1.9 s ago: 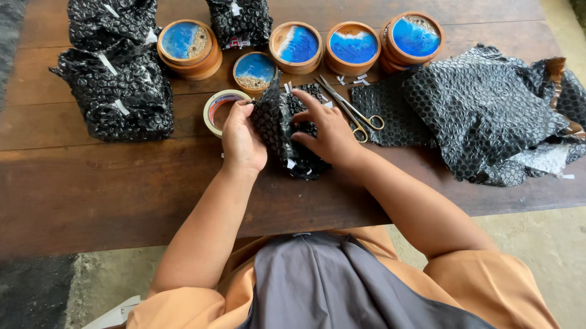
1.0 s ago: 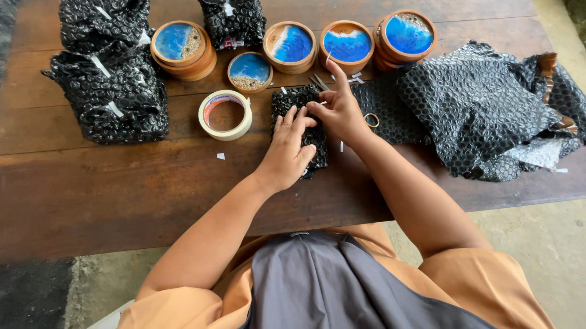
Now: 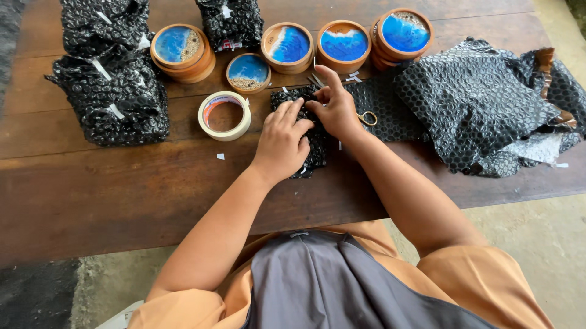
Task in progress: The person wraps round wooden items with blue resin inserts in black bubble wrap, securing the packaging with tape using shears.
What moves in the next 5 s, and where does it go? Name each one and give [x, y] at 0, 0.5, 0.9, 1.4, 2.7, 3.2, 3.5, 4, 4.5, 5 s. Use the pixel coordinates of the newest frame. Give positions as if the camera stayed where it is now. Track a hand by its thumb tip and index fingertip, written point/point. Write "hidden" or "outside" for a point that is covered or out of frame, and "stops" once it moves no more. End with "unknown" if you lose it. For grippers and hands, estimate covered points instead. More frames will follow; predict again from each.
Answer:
black bubble wrap package: [307, 133] [305, 130] [303, 132] [305, 132] [300, 117] [295, 130] [299, 134] [301, 137] stops
left hand: [305, 140]/[310, 125] [317, 147]/[311, 113] [317, 152]/[310, 113] [316, 152]/[313, 113] [295, 123]/[264, 87] [286, 104]/[282, 99] [291, 105]/[285, 97] [293, 110]/[289, 88] [288, 114]/[286, 113] [287, 107]/[289, 92]
right hand: [310, 105]/[317, 68] [328, 98]/[329, 97] [320, 114]/[323, 118] [314, 124]/[324, 120] [310, 105]/[313, 101] [301, 108]/[298, 99] [303, 107]/[306, 101] [305, 112]/[302, 98] [320, 93]/[302, 102] [308, 108]/[310, 97]

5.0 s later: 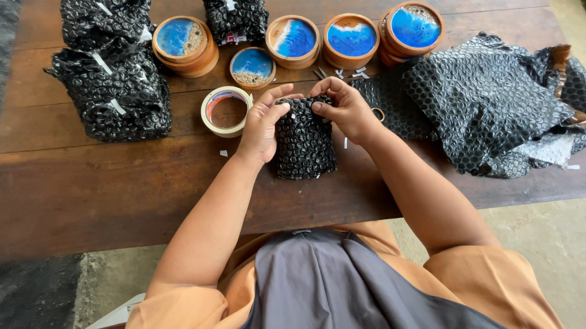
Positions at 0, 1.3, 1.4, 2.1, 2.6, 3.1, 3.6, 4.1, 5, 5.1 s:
black bubble wrap package: [305, 138] [308, 141] [307, 143] [304, 139] [312, 149] [314, 141] stops
roll of masking tape: [227, 111] [227, 111] [227, 111] [226, 103] [294, 95] [291, 96] stops
metal shears with gold handles: [363, 106] [363, 106] [363, 106] [363, 106] [363, 106] [350, 105] [341, 91] [321, 75] [315, 83] [313, 81]
left hand: [291, 104]/[293, 89] [299, 115]/[295, 109] [298, 114]/[295, 107] [252, 109]/[242, 106] [314, 118]/[301, 114] [307, 117]/[297, 115] [303, 115]/[296, 113] [298, 110]/[292, 111] stops
right hand: [312, 104]/[314, 93] [315, 109]/[309, 95] [311, 119]/[302, 106] [307, 130]/[301, 107] [314, 135]/[317, 125] [358, 125]/[366, 107] [358, 114]/[366, 100] [328, 105]/[334, 84] [316, 95]/[318, 96] [313, 99]/[313, 85]

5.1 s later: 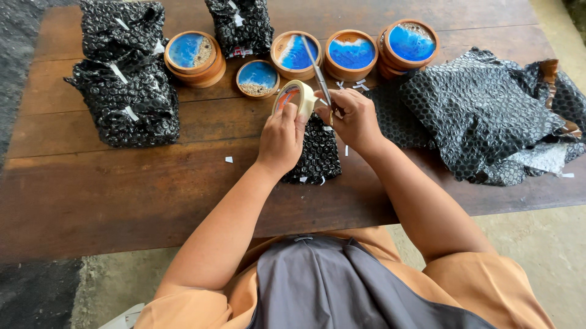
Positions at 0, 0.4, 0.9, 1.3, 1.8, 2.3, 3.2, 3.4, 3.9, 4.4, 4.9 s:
metal shears with gold handles: [321, 82] [323, 93] [323, 102] [326, 101] [326, 98] [325, 100] [328, 100] [328, 101] [332, 102] [333, 86] [314, 84]
right hand: [316, 107]/[317, 94] [335, 138]/[344, 100] [339, 143]/[346, 110] [343, 143]/[352, 111] [346, 143]/[353, 107] [344, 141]/[353, 109] [342, 137]/[355, 113] [342, 135]/[357, 114] [346, 128]/[366, 115] [343, 122]/[363, 107] [313, 120]/[334, 107]

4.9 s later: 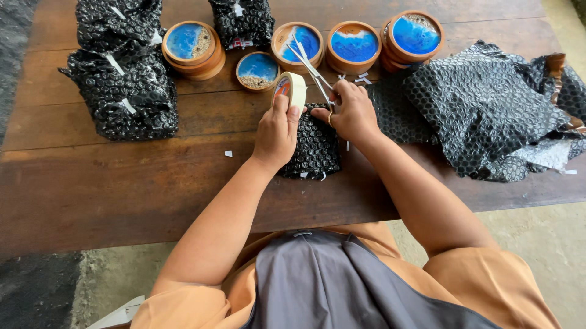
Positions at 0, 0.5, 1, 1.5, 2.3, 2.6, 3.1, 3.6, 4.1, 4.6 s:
roll of masking tape: [289, 95] [234, 103] [229, 109] stops
metal shears with gold handles: [316, 76] [317, 78] [299, 95] [300, 99] [293, 99] [297, 100] [305, 87] [352, 88] [345, 100] [348, 102]
left hand: [295, 108]/[294, 111] [259, 108]/[249, 108] [258, 82]/[255, 72] [270, 83]/[267, 86] [259, 90]/[257, 91] [278, 98]/[274, 101] [296, 113]/[299, 111] [301, 118]/[300, 113] stops
right hand: [314, 113]/[335, 101] [313, 114]/[334, 98] [312, 117]/[332, 100] [310, 114]/[330, 101] [310, 112]/[329, 101] [312, 117]/[330, 101] [313, 116]/[331, 105] [362, 128]/[381, 102] [365, 132]/[376, 101] [311, 108]/[312, 99]

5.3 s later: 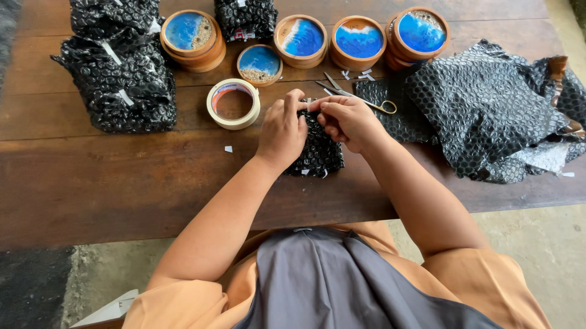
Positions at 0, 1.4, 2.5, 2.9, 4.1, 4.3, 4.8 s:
black bubble wrap package: [317, 142] [315, 143] [317, 138] [313, 136] [314, 110] [317, 112] [316, 127]
left hand: [302, 119]/[302, 95] [298, 116]/[312, 103] [298, 116]/[310, 111] [299, 107]/[300, 87] [310, 113]/[300, 88] [311, 109]/[300, 91] [316, 114]/[306, 101]
right hand: [321, 106]/[314, 107] [321, 110]/[316, 108] [325, 111]/[331, 97] [323, 110]/[326, 90] [321, 122]/[321, 108] [317, 120]/[320, 105] [317, 114]/[319, 102]

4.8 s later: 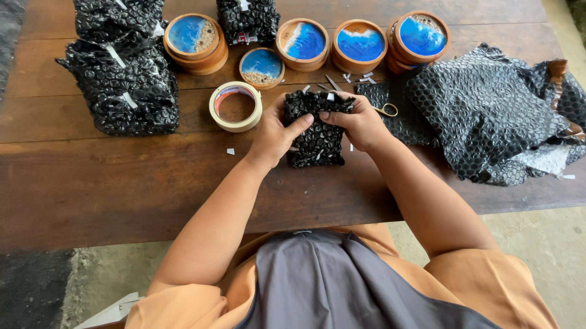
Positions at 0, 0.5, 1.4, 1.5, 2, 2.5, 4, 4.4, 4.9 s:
black bubble wrap package: [316, 129] [311, 133] [311, 134] [310, 133] [310, 132] [313, 130] [310, 139] [318, 134] [318, 133]
roll of masking tape: [235, 106] [235, 106] [235, 106] [235, 106] [235, 106] [235, 106] [279, 87] [289, 91] [287, 92]
metal shears with gold handles: [366, 103] [366, 103] [366, 103] [366, 103] [366, 103] [366, 103] [366, 103] [366, 103] [355, 99]
left hand: [316, 117]/[306, 103] [308, 116]/[304, 94] [305, 115]/[299, 99] [304, 114]/[298, 98] [291, 113]/[296, 99] [300, 117]/[300, 112] [304, 108]/[291, 103] [311, 114]/[297, 109] [305, 110]/[294, 104]
right hand: [317, 116]/[319, 105] [321, 117]/[315, 106] [328, 105]/[315, 111] [319, 111]/[313, 107] [323, 114]/[320, 107] [315, 113]/[322, 105] [307, 130]/[305, 117] [346, 102]/[343, 100] [369, 133]/[377, 110]

